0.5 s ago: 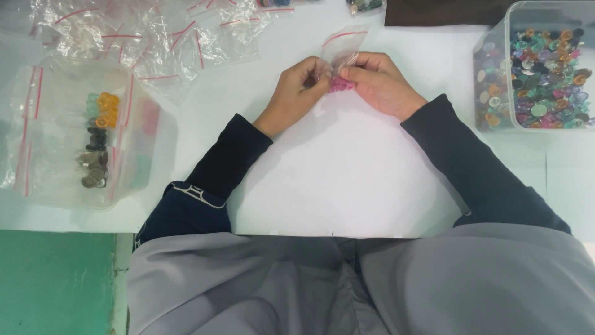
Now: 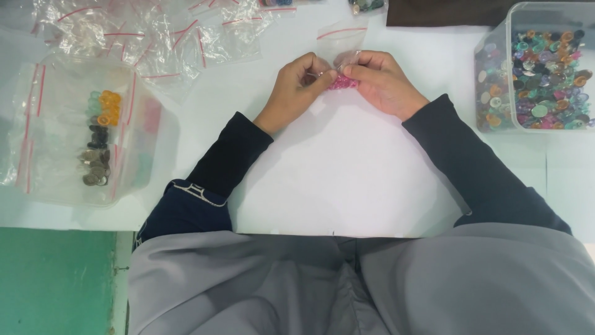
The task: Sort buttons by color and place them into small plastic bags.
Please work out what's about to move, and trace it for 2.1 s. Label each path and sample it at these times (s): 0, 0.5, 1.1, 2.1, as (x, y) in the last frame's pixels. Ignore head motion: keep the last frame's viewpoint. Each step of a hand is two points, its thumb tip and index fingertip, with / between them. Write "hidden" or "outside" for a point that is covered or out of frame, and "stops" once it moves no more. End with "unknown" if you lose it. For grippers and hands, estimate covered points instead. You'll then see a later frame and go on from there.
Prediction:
left hand: (334, 73)/(325, 81) (332, 65)/(330, 71) (333, 74)/(329, 66) (330, 81)/(328, 64)
right hand: (342, 69)/(345, 74) (345, 68)/(351, 71) (341, 74)/(344, 72) (340, 73)/(333, 65)

